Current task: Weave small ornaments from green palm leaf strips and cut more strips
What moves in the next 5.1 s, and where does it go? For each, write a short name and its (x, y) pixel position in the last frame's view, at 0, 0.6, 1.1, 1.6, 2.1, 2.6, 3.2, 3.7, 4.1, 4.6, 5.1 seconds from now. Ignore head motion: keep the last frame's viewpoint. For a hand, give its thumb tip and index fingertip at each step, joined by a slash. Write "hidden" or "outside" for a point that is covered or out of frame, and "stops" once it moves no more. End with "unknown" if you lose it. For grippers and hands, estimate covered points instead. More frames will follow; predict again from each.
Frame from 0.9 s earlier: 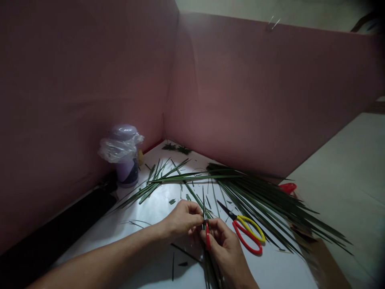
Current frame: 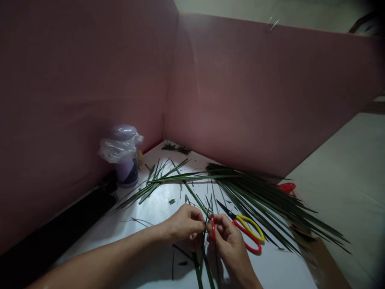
small red-handled scissors: (213, 226) (239, 214) (244, 213) (220, 229) (214, 229) (212, 230) (222, 229) (230, 225) (242, 222) (244, 220) (239, 221)
narrow green palm leaf strip: (215, 234) (229, 242) (237, 258) (218, 267) (208, 256) (202, 253) (207, 267) (215, 257) (222, 254) stops
wide green palm leaf strip: (200, 265) (208, 280) outside outside outside outside outside outside stops
left hand: (207, 229)/(206, 230) (200, 215)/(199, 215) (188, 189)/(186, 190) (193, 201)/(193, 195) (203, 214)/(199, 205) (211, 224)/(208, 214) (201, 237)/(203, 238) (166, 176)/(170, 174) (153, 174)/(157, 167) (201, 230)/(195, 216) (192, 240)/(201, 224)
right hand: (208, 222)/(209, 223) (234, 208)/(238, 206) (239, 210)/(243, 206) (212, 227)/(216, 219) (208, 226)/(211, 220) (204, 229)/(210, 219) (217, 230)/(220, 216) (224, 225)/(230, 214) (234, 220)/(240, 215) (236, 217)/(243, 215) (233, 219)/(240, 212)

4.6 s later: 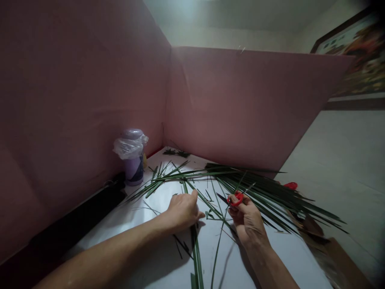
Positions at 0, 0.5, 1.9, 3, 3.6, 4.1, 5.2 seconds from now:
small red-handled scissors: (238, 198) (234, 199) (259, 199) (247, 197) (249, 199) (225, 216) (213, 215)
narrow green palm leaf strip: (223, 226) (222, 227) (205, 234) (191, 192) (216, 182) (214, 209) (208, 212)
left hand: (203, 213)/(197, 203) (195, 222)/(203, 209) (201, 212)/(191, 205) (179, 202)/(191, 195) (216, 185)/(214, 187) (207, 198)/(209, 203) (207, 215)/(206, 213)
right hand: (231, 196)/(238, 195) (228, 196)/(234, 193) (250, 196)/(259, 195) (243, 196)/(244, 187) (241, 192)/(251, 189) (222, 213)/(223, 200) (205, 213)/(208, 211)

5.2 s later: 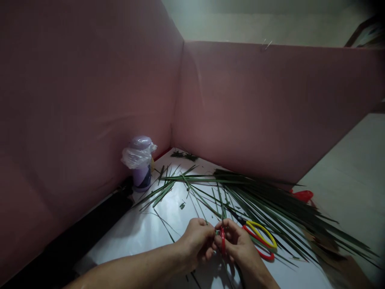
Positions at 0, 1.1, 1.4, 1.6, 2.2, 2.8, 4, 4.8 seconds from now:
small red-handled scissors: (223, 238) (230, 230) (229, 232) (229, 232) (228, 237) (227, 245) (231, 232) (231, 234)
narrow green palm leaf strip: (217, 233) (220, 231) (219, 231) (219, 230) (215, 228) (208, 228) (219, 229) (221, 232)
left hand: (217, 237)/(216, 233) (219, 223)/(213, 226) (219, 224)/(215, 227) (220, 223)/(215, 226) (210, 212)/(208, 215) (199, 195)/(197, 200) (220, 217)/(215, 221) (222, 223)/(217, 227)
right hand: (214, 235)/(217, 230) (223, 225)/(225, 223) (222, 230)/(225, 224) (222, 231)/(225, 223) (222, 240)/(223, 229) (223, 256)/(222, 239) (223, 232)/(225, 224) (224, 235)/(225, 224)

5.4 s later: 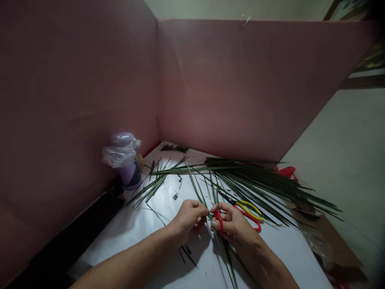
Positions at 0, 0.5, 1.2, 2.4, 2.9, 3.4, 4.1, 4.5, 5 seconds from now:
small red-handled scissors: (219, 218) (218, 218) (239, 198) (243, 285) (241, 283) (241, 284) (238, 280) (236, 278) (235, 276)
narrow green palm leaf strip: (211, 215) (211, 216) (216, 221) (221, 234) (221, 233) stops
left hand: (208, 212)/(205, 214) (210, 216)/(207, 218) (214, 215)/(209, 219) (217, 220)/(212, 223) (216, 219)/(211, 222) (216, 219)/(211, 221) (216, 220)/(211, 221) (217, 220)/(212, 223) (217, 221)/(213, 224)
right hand: (212, 223)/(214, 212) (211, 223)/(214, 211) (228, 193)/(232, 191) (229, 280)/(232, 279) (229, 281)/(229, 277) (229, 281)/(226, 274) (225, 275)/(223, 269) (223, 272)/(222, 266) (222, 270)/(223, 268)

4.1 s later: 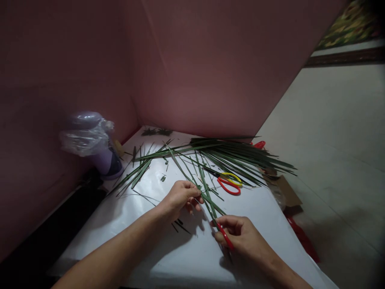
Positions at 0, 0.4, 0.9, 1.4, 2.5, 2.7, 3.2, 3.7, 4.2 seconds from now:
small red-handled scissors: (224, 235) (222, 234) (221, 233) (220, 233) (218, 232) (217, 232) (216, 230) (216, 229) (215, 226)
right hand: (213, 234)/(211, 230) (211, 232)/(210, 229) (210, 231)/(211, 229) (211, 232)/(212, 229) (207, 230)/(207, 227) (207, 230)/(206, 225) (206, 229)/(205, 225) (207, 227)/(206, 224) (204, 223)/(205, 220)

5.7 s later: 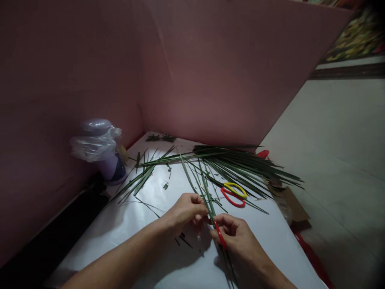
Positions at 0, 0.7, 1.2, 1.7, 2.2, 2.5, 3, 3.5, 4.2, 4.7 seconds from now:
left hand: (208, 211)/(206, 210) (206, 200)/(203, 203) (205, 201)/(203, 202) (205, 200)/(203, 202) (206, 201)/(203, 202) (206, 203)/(204, 203) (206, 203)/(204, 203) (206, 206)/(204, 206) (206, 211)/(206, 211) (207, 214)/(207, 213)

